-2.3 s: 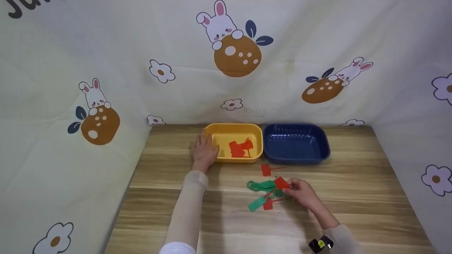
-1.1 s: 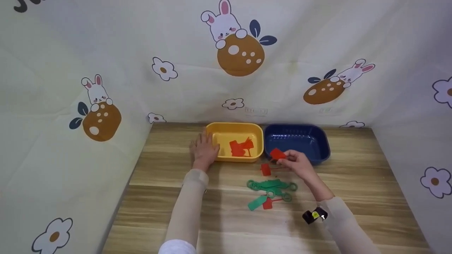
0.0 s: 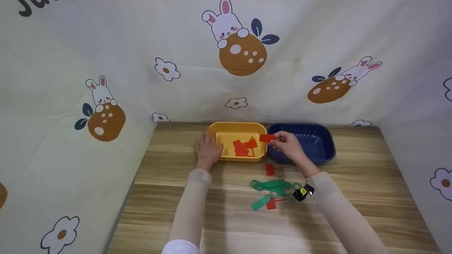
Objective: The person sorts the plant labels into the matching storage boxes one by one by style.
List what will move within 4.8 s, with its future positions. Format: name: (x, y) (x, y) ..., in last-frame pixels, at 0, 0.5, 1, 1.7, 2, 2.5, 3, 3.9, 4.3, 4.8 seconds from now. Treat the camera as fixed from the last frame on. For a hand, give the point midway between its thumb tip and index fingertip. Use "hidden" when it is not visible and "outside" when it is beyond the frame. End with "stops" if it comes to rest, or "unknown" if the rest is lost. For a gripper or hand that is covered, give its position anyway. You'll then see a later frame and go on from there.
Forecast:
red T-shaped plant label: (268, 138) (257, 136) (251, 143) (251, 143) (250, 144) (251, 143) (252, 143) hidden hidden hidden
right hand: (269, 143) (260, 139) (254, 146) (252, 146) (252, 146) (252, 145) (255, 149) (267, 167) (273, 172) (278, 174)

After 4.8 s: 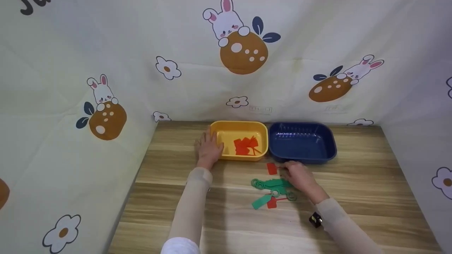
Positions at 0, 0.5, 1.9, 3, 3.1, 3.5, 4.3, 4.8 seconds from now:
red T-shaped plant label: (273, 169) (273, 172) (273, 172) (270, 170) (270, 169) (272, 167) (267, 159) (253, 144)
right hand: (279, 173) (285, 172) (279, 174) (268, 174) (269, 173) (274, 170) (268, 159) (255, 148)

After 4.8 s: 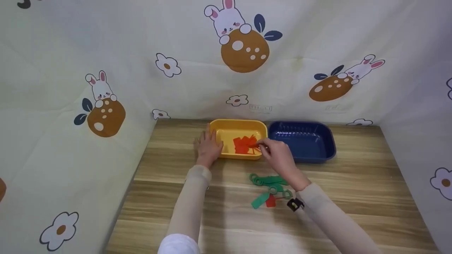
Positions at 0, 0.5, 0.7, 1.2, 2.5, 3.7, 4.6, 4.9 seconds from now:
red T-shaped plant label: (271, 201) (271, 201) (271, 201) (271, 201) (270, 201) (274, 200) (276, 195) (276, 190)
right hand: (255, 147) (246, 145) (245, 148) (248, 154) (270, 203) (272, 201) (277, 195) (277, 191)

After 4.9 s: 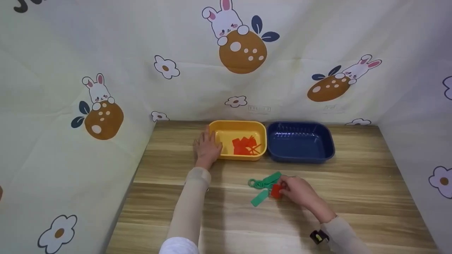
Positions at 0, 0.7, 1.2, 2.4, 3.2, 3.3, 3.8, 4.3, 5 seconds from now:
red T-shaped plant label: (276, 191) (268, 169) (259, 144) (251, 142) hidden hidden hidden hidden hidden
right hand: (276, 191) (268, 170) (260, 146) (253, 142) (285, 137) (290, 137) (313, 138) (319, 143) (315, 145)

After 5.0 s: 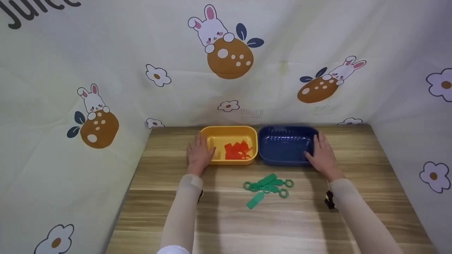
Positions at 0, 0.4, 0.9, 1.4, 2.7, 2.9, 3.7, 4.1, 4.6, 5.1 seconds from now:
left hand: (207, 142) (208, 143) (214, 144) (225, 147) (260, 173) (262, 177) (264, 186) (262, 185) stops

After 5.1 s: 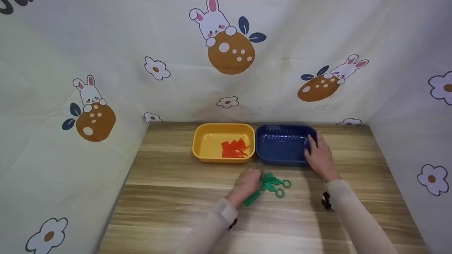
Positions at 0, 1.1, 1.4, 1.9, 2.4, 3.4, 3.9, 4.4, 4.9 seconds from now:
green ring-top plant label: (266, 176) (267, 164) (265, 157) (268, 152) (275, 151) (281, 157) stops
left hand: (257, 182) (260, 163) (260, 156) (261, 150) (267, 148) (272, 153) (269, 152) (265, 155) (262, 165)

